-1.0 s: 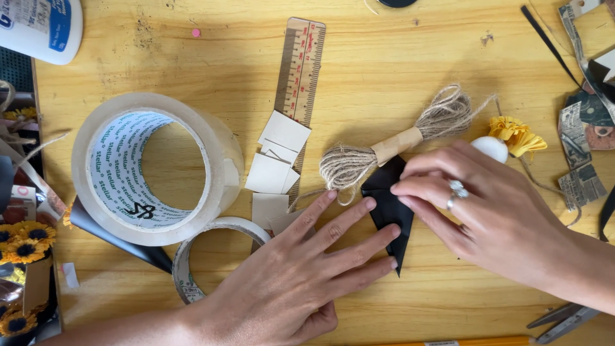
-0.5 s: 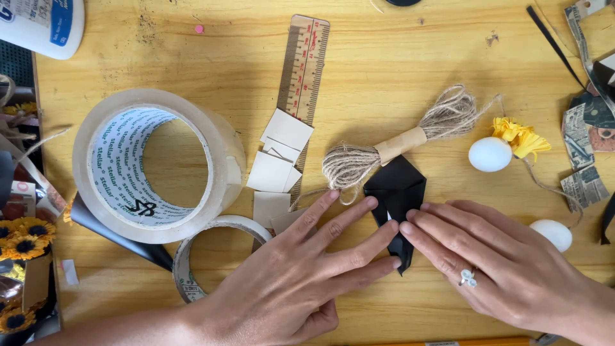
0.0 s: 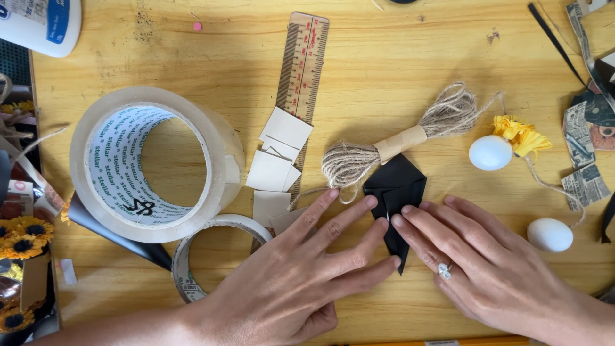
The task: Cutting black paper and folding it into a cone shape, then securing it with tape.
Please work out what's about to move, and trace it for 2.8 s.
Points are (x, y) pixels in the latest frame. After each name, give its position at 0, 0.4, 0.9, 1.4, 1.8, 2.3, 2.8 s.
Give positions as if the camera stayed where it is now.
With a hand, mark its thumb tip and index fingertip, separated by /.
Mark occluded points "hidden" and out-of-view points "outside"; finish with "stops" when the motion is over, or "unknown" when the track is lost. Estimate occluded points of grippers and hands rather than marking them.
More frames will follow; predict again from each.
left hand: (327, 300)/(392, 256) (326, 302)/(394, 255) (329, 303)/(406, 257) (329, 305)/(406, 261) (340, 314)/(407, 264) (335, 311)/(406, 261) (334, 305)/(405, 263)
right hand: (438, 258)/(399, 222) (431, 266)/(397, 221) (420, 266)/(395, 217) (449, 275)/(410, 245) (442, 272)/(409, 242) (437, 273)/(399, 239) (432, 265)/(409, 238)

